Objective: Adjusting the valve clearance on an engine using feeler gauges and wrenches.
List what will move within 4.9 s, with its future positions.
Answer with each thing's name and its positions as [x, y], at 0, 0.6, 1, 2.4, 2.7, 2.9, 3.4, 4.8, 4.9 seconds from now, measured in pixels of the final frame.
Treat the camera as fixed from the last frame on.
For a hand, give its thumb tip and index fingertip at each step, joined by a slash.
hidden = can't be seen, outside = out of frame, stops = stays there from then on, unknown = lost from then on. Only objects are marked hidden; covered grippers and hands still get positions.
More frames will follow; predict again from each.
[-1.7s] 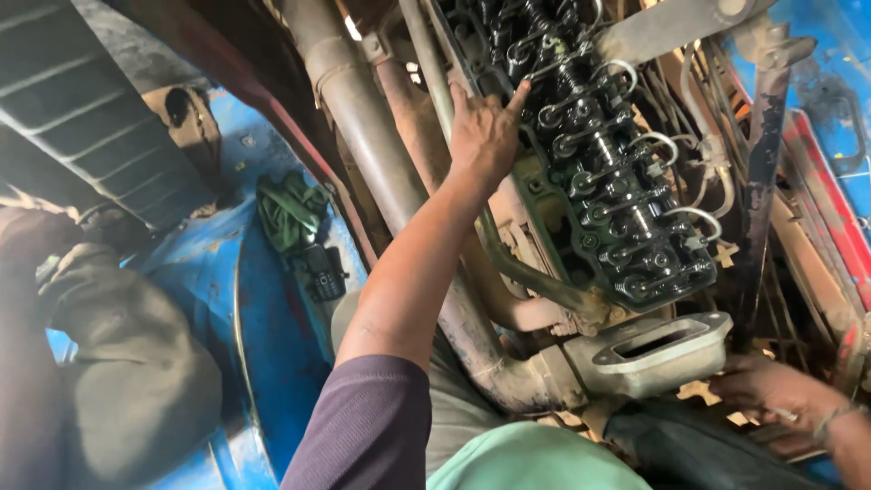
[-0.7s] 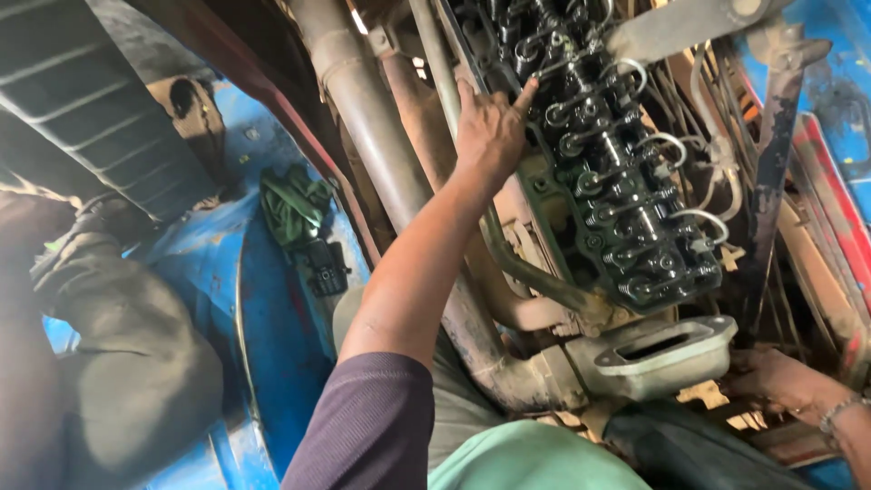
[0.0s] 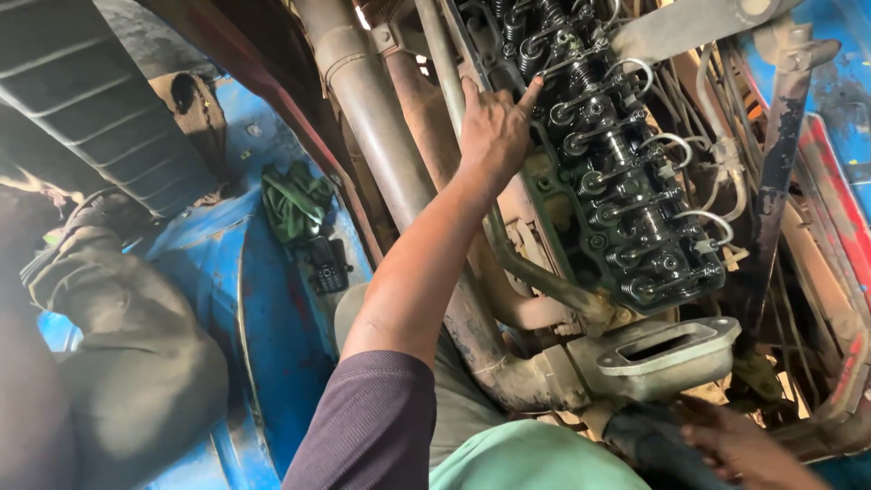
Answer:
long screwdriver with amber handle: hidden hidden hidden [749, 402] [697, 412] [665, 418] [593, 431] hidden hidden
right hand: [678, 430]/[683, 407] [618, 422]/[627, 404] [702, 393]/[699, 388] [704, 386]/[709, 387] [619, 419]/[628, 411] [672, 413]/[672, 404] [605, 411]/[612, 410] [700, 400]/[694, 393] [668, 415]/[664, 406]

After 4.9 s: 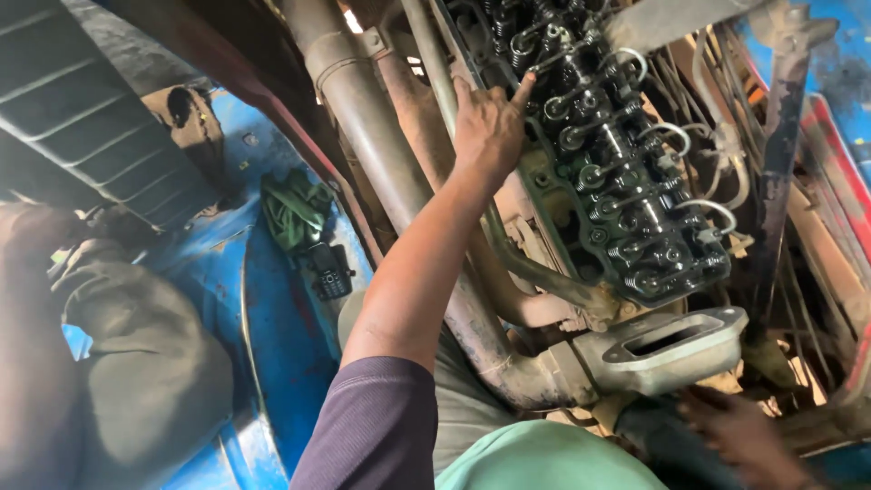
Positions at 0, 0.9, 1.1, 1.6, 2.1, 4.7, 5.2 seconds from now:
dark blue keypad mobile phone: [331, 271] [331, 271] [331, 271] [331, 271] [331, 271] hidden [712, 201]
left hand: [506, 115]/[528, 75] [506, 117]/[528, 77] [506, 115]/[528, 75] [505, 117]/[528, 75] [505, 114]/[527, 74] [307, 243]/[235, 231] [609, 179]/[612, 123]
right hand: [689, 411]/[684, 401] [671, 408]/[671, 396] [717, 387]/[716, 384] [738, 370]/[737, 368] [668, 401]/[672, 390] unknown

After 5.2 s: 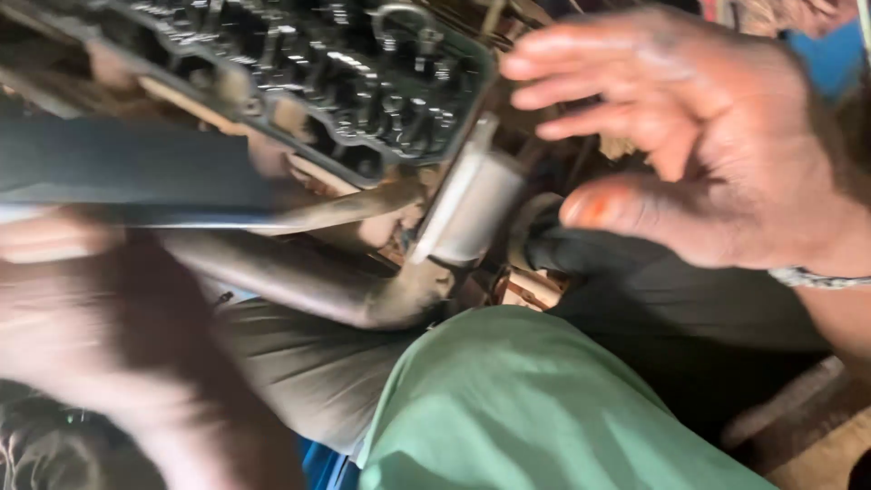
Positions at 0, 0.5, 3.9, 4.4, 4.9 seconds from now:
dark blue keypad mobile phone: [143, 174] [637, 93] [601, 182] [563, 201] [604, 178]
left hand: [122, 182]/outside [410, 177]/[429, 119] [668, 130]/[661, 95] [656, 153]/[640, 87] [674, 168]/[739, 10]
right hand: [586, 177]/[569, 50] [667, 97]/[677, 38] unknown

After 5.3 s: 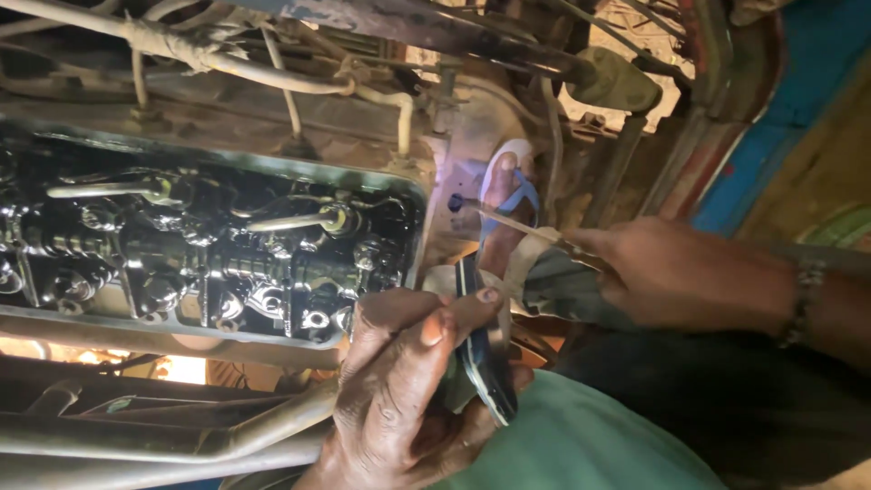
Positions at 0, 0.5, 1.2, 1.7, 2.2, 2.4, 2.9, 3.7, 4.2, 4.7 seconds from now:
dark blue keypad mobile phone: [483, 340] [484, 341] [448, 361] [499, 354] [500, 295] [501, 301] [501, 293] [500, 306] [502, 312] [492, 313]
long screwdriver with amber handle: [538, 234] [500, 239] [525, 241] [471, 237] [546, 259] [547, 250] [545, 250] [555, 247] hidden hidden
left hand: [526, 372]/[447, 297] [525, 376]/[450, 323] [507, 395]/[390, 321] [507, 391]/[501, 249] [493, 340]/[541, 187] [489, 340]/[543, 195] [497, 348]/[544, 190] [490, 355]/[536, 199] [487, 357]/[545, 212] [493, 360]/[525, 209]
right hand: [604, 285]/[559, 231] [542, 289]/[520, 249] [557, 277]/[535, 234] [531, 330]/[519, 307] [544, 275]/[536, 251] [544, 276]/[539, 246] [568, 288]/[535, 246] [567, 285]/[546, 257] [568, 279]/[549, 251] [584, 289]/[544, 241]

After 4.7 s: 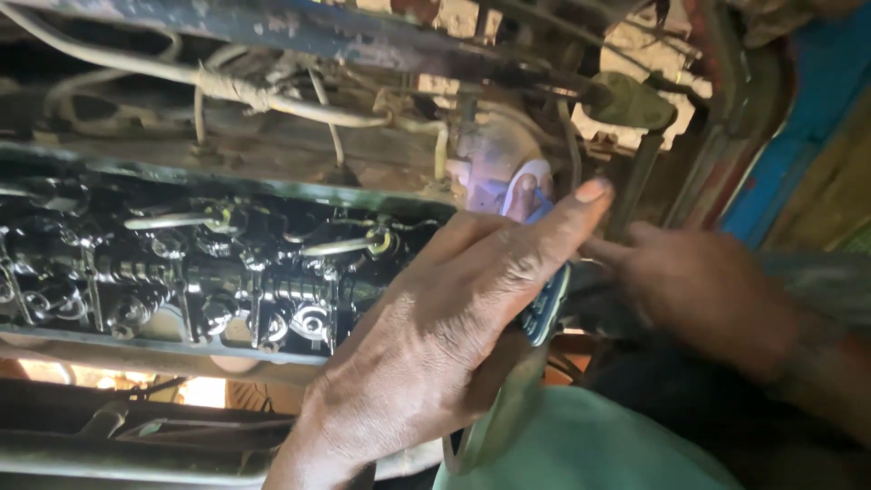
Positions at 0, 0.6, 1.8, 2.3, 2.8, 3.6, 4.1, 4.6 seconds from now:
dark blue keypad mobile phone: [546, 299] [538, 306] [506, 322] outside outside outside outside outside
long screwdriver with amber handle: hidden [603, 269] hidden hidden outside hidden hidden hidden
left hand: [542, 354]/[589, 179] [524, 345]/[569, 189] [555, 362]/[473, 206] outside outside outside outside outside
right hand: [632, 288]/[586, 237] [651, 318]/[624, 267] unknown

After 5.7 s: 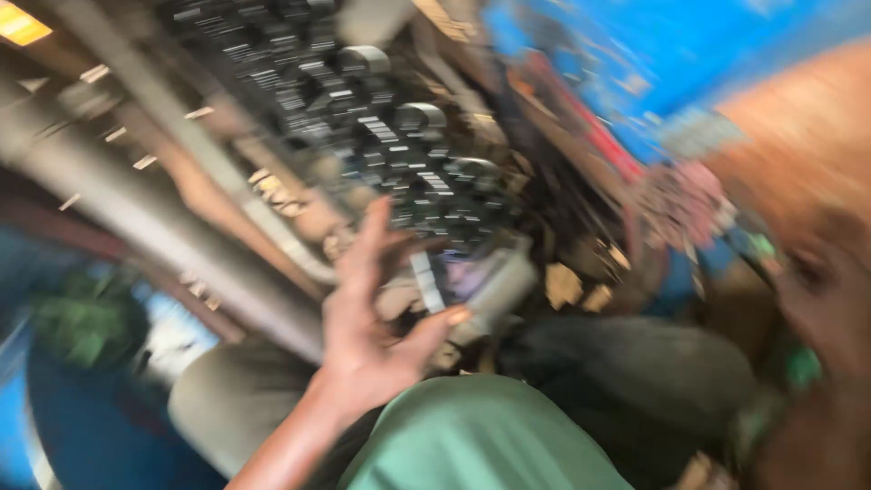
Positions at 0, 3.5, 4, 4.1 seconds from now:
dark blue keypad mobile phone: [429, 283] [101, 199] [124, 181] [126, 179]
left hand: [464, 312]/[382, 199] [125, 201]/outside [169, 184]/outside [150, 179]/[14, 243]
right hand: [774, 268]/[796, 256] [553, 80]/[552, 64] [320, 5]/outside [316, 20]/[305, 19]

